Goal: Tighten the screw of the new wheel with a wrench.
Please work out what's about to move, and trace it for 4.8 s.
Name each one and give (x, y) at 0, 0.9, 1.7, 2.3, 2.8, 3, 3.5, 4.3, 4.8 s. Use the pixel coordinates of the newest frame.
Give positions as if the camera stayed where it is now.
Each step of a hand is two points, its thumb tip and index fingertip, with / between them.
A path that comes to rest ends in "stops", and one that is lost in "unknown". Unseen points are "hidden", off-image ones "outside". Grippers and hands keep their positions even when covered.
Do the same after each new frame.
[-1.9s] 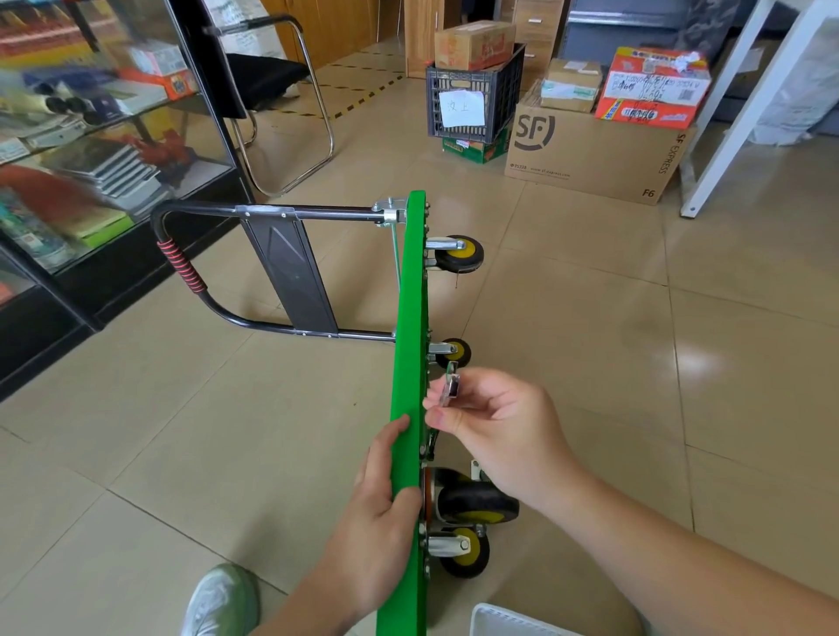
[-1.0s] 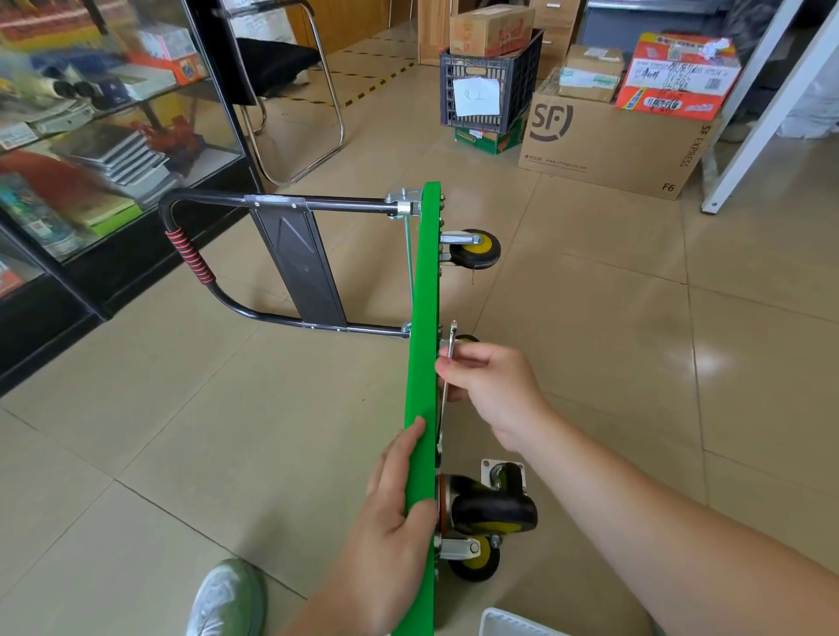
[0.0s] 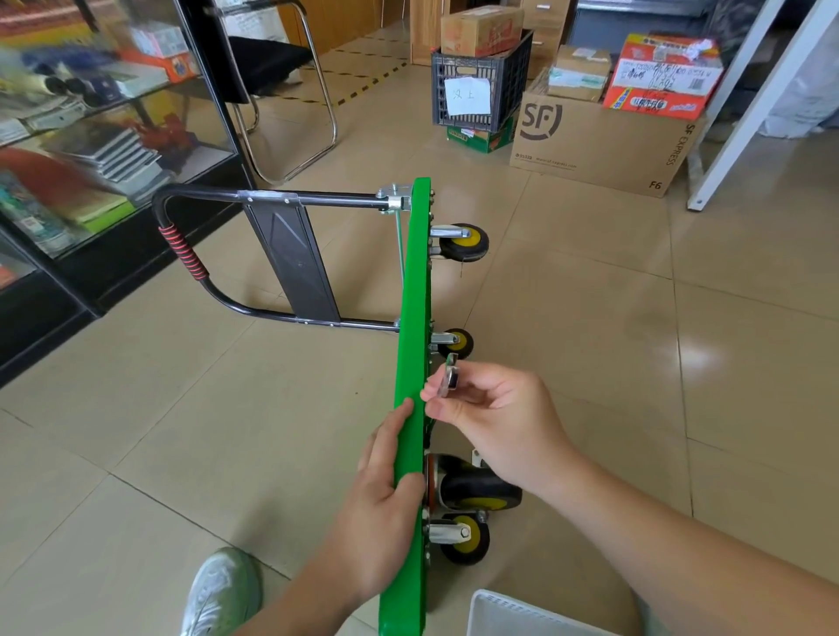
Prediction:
silver metal wrench: (444, 389) (443, 344) (450, 389) (448, 392) (438, 387) (439, 366) (451, 337) (445, 391) (439, 365)
right hand: (429, 408)/(426, 392) (437, 329)/(436, 313) (435, 400)/(438, 376) (434, 405)/(436, 380) (428, 400)/(425, 383) (427, 375)/(426, 354) (445, 324)/(448, 311) (433, 404)/(431, 390) (430, 352)/(429, 337)

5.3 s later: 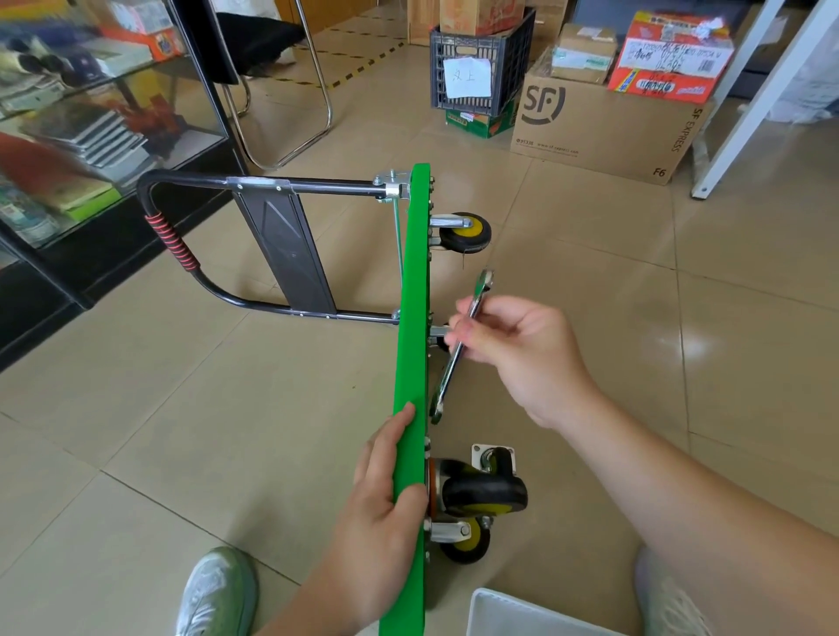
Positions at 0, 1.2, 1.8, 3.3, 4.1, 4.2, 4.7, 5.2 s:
silver metal wrench: (459, 346) (432, 371) (455, 384) (458, 340) (432, 374) (427, 369) (435, 366) (442, 362)
right hand: (455, 328)/(457, 307) (423, 354)/(419, 347) (449, 391)/(445, 374) (450, 327)/(451, 310) (424, 380)/(417, 366) (421, 372)/(414, 359) (427, 332)/(427, 333) (437, 339)/(432, 327)

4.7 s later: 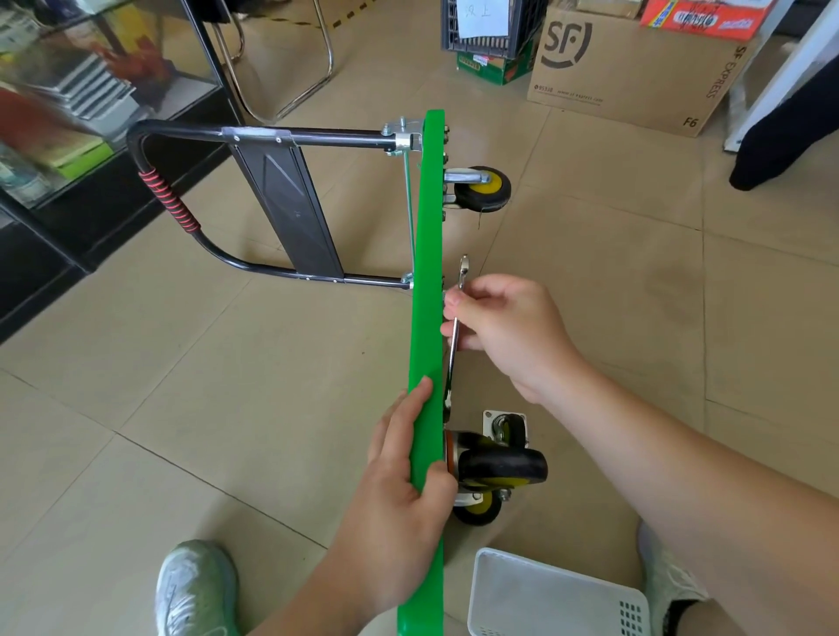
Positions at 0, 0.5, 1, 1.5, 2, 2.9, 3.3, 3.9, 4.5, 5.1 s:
silver metal wrench: (455, 336) (464, 332) (473, 350) (467, 344) (453, 380) (446, 336) (448, 341) (449, 334) (448, 334) (487, 329)
right hand: (446, 299)/(447, 300) (459, 307)/(453, 294) (460, 346)/(464, 321) (449, 351)/(456, 333) (443, 388)/(443, 372) (435, 320)/(436, 320) (439, 309)/(436, 309) (439, 304)/(435, 302) (437, 304)/(433, 302) (485, 304)/(485, 298)

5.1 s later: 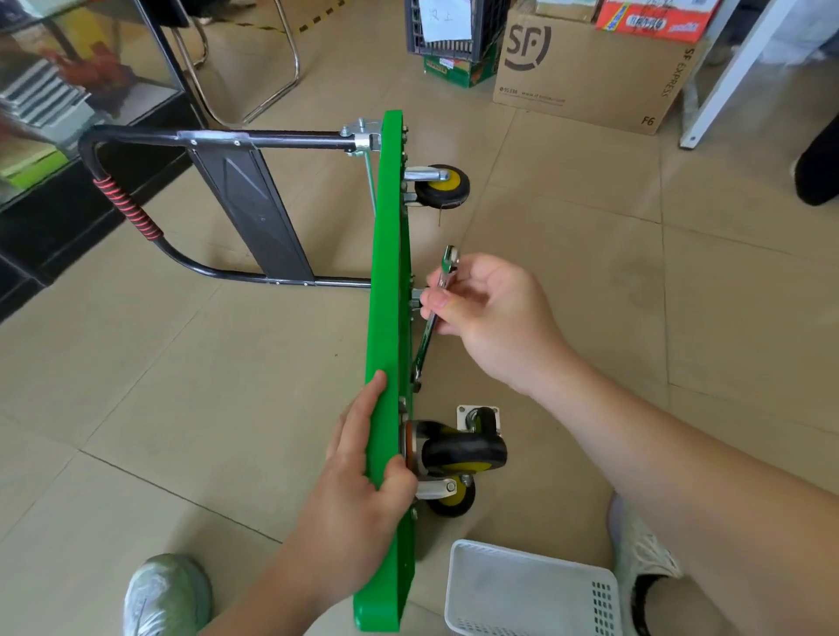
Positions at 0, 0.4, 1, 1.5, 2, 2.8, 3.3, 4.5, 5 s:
silver metal wrench: (434, 319) (425, 345) (414, 350) (419, 346) (421, 359) (419, 360) (426, 352) (421, 350) (428, 332)
right hand: (432, 294)/(430, 288) (415, 342)/(415, 332) (411, 341)/(406, 331) (419, 313)/(416, 312) (416, 351)/(414, 338) (416, 365)/(412, 352) (426, 329)/(424, 326) (422, 333)/(421, 322) (431, 311)/(427, 303)

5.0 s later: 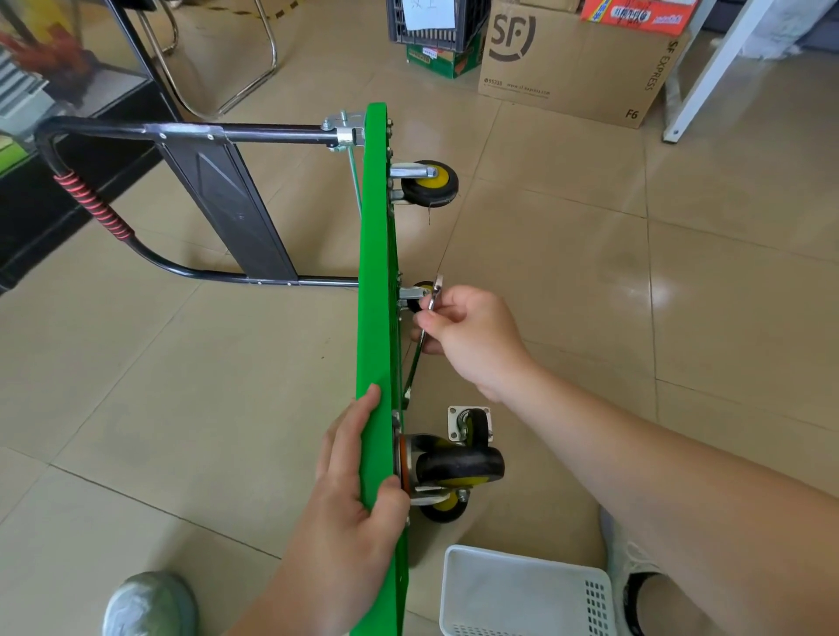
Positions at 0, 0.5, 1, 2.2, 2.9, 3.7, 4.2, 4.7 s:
silver metal wrench: (421, 341) (411, 366) (411, 360) (404, 359) (413, 364) (415, 358) (405, 366) (412, 360)
right hand: (423, 319)/(419, 310) (403, 367)/(400, 352) (405, 361)/(400, 348) (396, 331)/(392, 328) (407, 364)/(403, 351) (407, 357)/(403, 349) (399, 349)/(393, 349) (406, 341)/(400, 328)

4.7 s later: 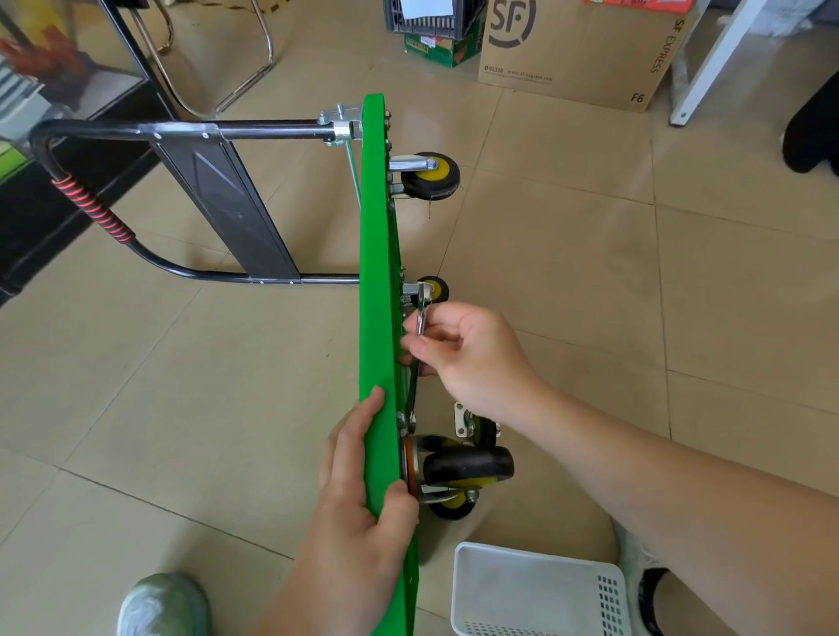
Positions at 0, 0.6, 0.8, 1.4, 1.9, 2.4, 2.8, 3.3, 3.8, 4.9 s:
silver metal wrench: (416, 359) (413, 366) (408, 367) (413, 367) (419, 356) (413, 369) (411, 363) (411, 378) (427, 368) (412, 362)
left hand: (401, 493)/(396, 394) (398, 492)/(389, 392) (400, 493)/(390, 394) (399, 496)/(393, 391) (401, 492)/(397, 392) (397, 474)/(392, 391) (400, 487)/(389, 389) (400, 492)/(396, 388) (405, 487)/(395, 387) (397, 478)/(391, 390)
right hand: (409, 340)/(402, 326) (406, 372)/(399, 357) (399, 370)/(397, 356) (404, 338)/(408, 345) (416, 327)/(413, 319) (404, 370)/(401, 356) (401, 363)/(399, 349) (402, 354)/(404, 361) (431, 337)/(431, 346) (407, 363)/(400, 351)

